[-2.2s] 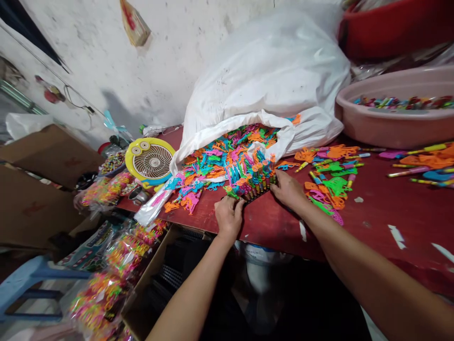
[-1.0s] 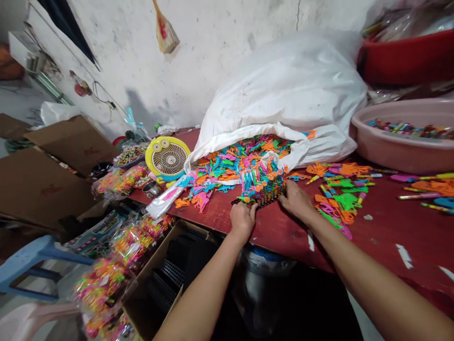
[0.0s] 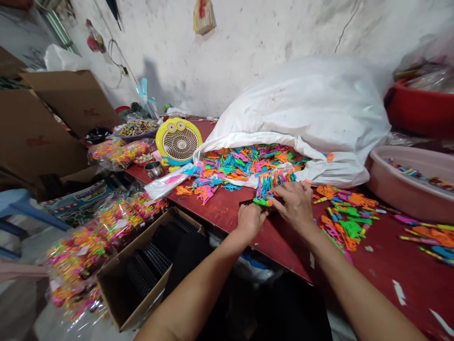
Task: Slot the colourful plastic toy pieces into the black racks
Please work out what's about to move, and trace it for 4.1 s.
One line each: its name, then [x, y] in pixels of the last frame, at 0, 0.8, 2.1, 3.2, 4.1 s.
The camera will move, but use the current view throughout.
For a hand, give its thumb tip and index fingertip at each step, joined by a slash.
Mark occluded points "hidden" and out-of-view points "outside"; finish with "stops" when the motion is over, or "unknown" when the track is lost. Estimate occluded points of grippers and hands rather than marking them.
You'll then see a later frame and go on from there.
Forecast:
black rack filled with colourful toy pieces: [273, 189] [272, 190] [277, 204] [284, 212] [298, 218]
left hand: [267, 212]/[265, 211] [270, 199]/[271, 197] [264, 240]/[268, 225] [272, 216]/[268, 187] [312, 227]/[284, 207]
right hand: [268, 195]/[271, 195] [276, 193]/[267, 188] [290, 196]/[278, 192] [419, 253]/[409, 249] [437, 258]/[434, 268]

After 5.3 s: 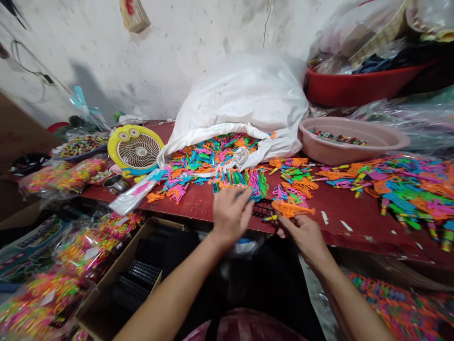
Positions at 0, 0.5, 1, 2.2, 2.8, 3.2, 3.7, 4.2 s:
black rack filled with colourful toy pieces: [245, 188] [247, 192] [246, 191] [239, 190] [241, 191] [240, 190] [240, 197] [236, 192]
orange plastic toy piece: [287, 209] [285, 203] [273, 201] [267, 193] hidden hidden hidden hidden
left hand: [252, 203]/[253, 191] [258, 199]/[246, 194] [261, 198]/[247, 195] [269, 197]/[263, 193] [266, 194]/[259, 193] [261, 193]/[254, 194] [232, 181]/[235, 176] [253, 203]/[267, 192]
right hand: [277, 214]/[278, 224] [275, 209]/[276, 221] [267, 208]/[268, 215] [262, 209]/[261, 208] [267, 211]/[261, 211] [258, 210]/[258, 215] [258, 210]/[254, 209] [262, 214]/[259, 211]

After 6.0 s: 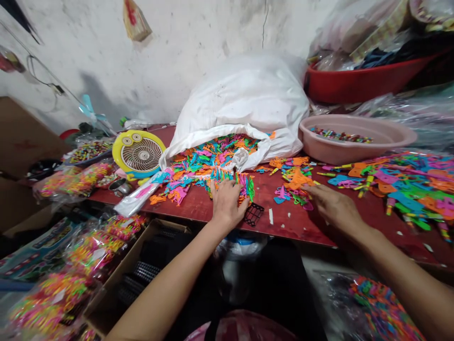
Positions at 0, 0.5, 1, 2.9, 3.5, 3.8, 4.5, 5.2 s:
black rack filled with colourful toy pieces: [238, 190] [224, 196] [219, 199] [230, 188] [228, 186] stops
orange plastic toy piece: [299, 180] [290, 190] hidden hidden [236, 207] [235, 206] [234, 206] [223, 204]
left hand: [248, 198]/[244, 189] [231, 211]/[230, 196] [229, 199]/[229, 189] [221, 225]/[225, 214] [222, 225]/[225, 215] [222, 225]/[226, 216] [222, 226]/[225, 216] [220, 205]/[220, 204]
right hand: [314, 196]/[302, 188] [298, 202]/[298, 201] unknown

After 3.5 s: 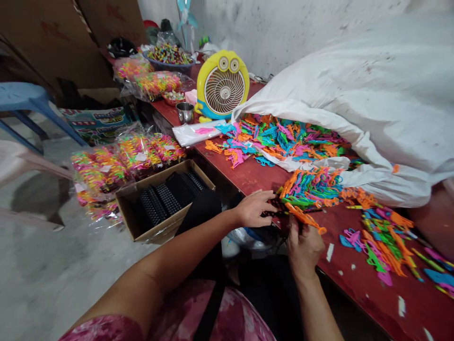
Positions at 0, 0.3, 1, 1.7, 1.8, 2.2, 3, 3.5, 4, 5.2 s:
black rack filled with colourful toy pieces: [307, 190] [309, 190] [308, 191] [319, 191] [318, 193] [319, 192] [329, 189] [327, 186] [320, 192] [320, 197]
orange plastic toy piece: [304, 218] [302, 216] [299, 214] [298, 207] [296, 201] [303, 198] [307, 195] [292, 191] [296, 207] [302, 219]
left hand: [270, 220]/[278, 214] [270, 220]/[278, 214] [270, 221]/[277, 214] [304, 209]/[299, 206] [301, 203]/[293, 203] [306, 201]/[296, 200] [311, 197]/[301, 198] [285, 199]/[287, 193] [291, 216]/[282, 211] [286, 219]/[283, 215]
right hand: [293, 219]/[293, 222] [291, 218]/[291, 225] [290, 216]/[292, 216] [298, 219]/[296, 212] [305, 220]/[303, 212] [303, 219]/[297, 210] [303, 214]/[298, 208] [300, 201]/[300, 197] [307, 219]/[308, 215] [311, 226]/[310, 219]

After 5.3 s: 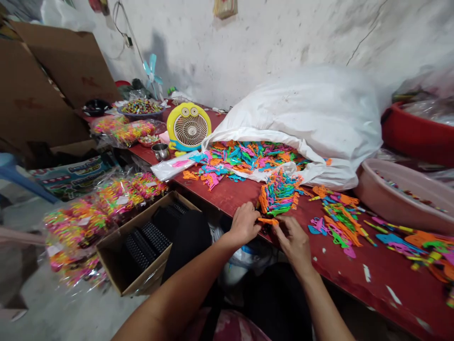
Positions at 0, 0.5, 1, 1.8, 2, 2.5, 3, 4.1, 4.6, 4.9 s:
orange plastic toy piece: [268, 222] [275, 217] [287, 221] [280, 218] [283, 214] [277, 205] hidden hidden hidden hidden
left hand: [261, 223]/[259, 221] [264, 225]/[258, 222] [265, 225]/[260, 223] [272, 221]/[270, 208] [286, 219]/[282, 213] [280, 208]/[274, 211] [281, 209]/[276, 205] [254, 211]/[257, 208] [273, 245]/[272, 227] [294, 255]/[289, 232]
right hand: [276, 223]/[275, 219] [276, 219]/[276, 222] [279, 220]/[280, 228] [278, 220]/[278, 222] [276, 219]/[276, 219] [274, 213]/[272, 216] [275, 226]/[269, 218] [281, 237]/[273, 227] [284, 231]/[277, 220] [291, 231]/[284, 220]

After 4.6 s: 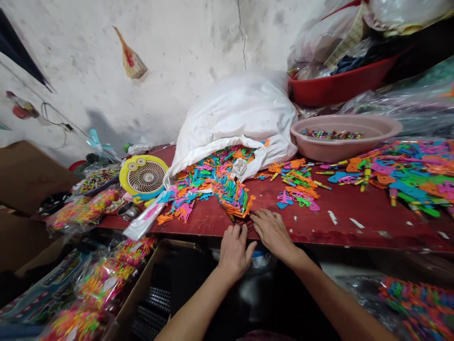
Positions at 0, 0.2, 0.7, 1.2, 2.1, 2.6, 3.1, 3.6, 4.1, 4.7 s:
blue plastic toy piece: hidden hidden hidden [393, 189] [274, 201] [274, 202] [269, 202] [267, 202] [265, 203] hidden
left hand: [254, 241]/[247, 225] [273, 239]/[262, 221] [272, 235]/[267, 220] [279, 232]/[269, 216] [231, 207]/[221, 192] [241, 209]/[234, 198] [240, 208]/[234, 198] [265, 206]/[261, 192] [263, 195]/[263, 198] [262, 196]/[262, 197]
right hand: [256, 223]/[249, 216] [262, 218]/[254, 212] [380, 197]/[378, 197] [378, 195]/[389, 199] [265, 212]/[270, 215] [266, 211]/[272, 217] [264, 211]/[275, 220] [265, 212]/[266, 215] stops

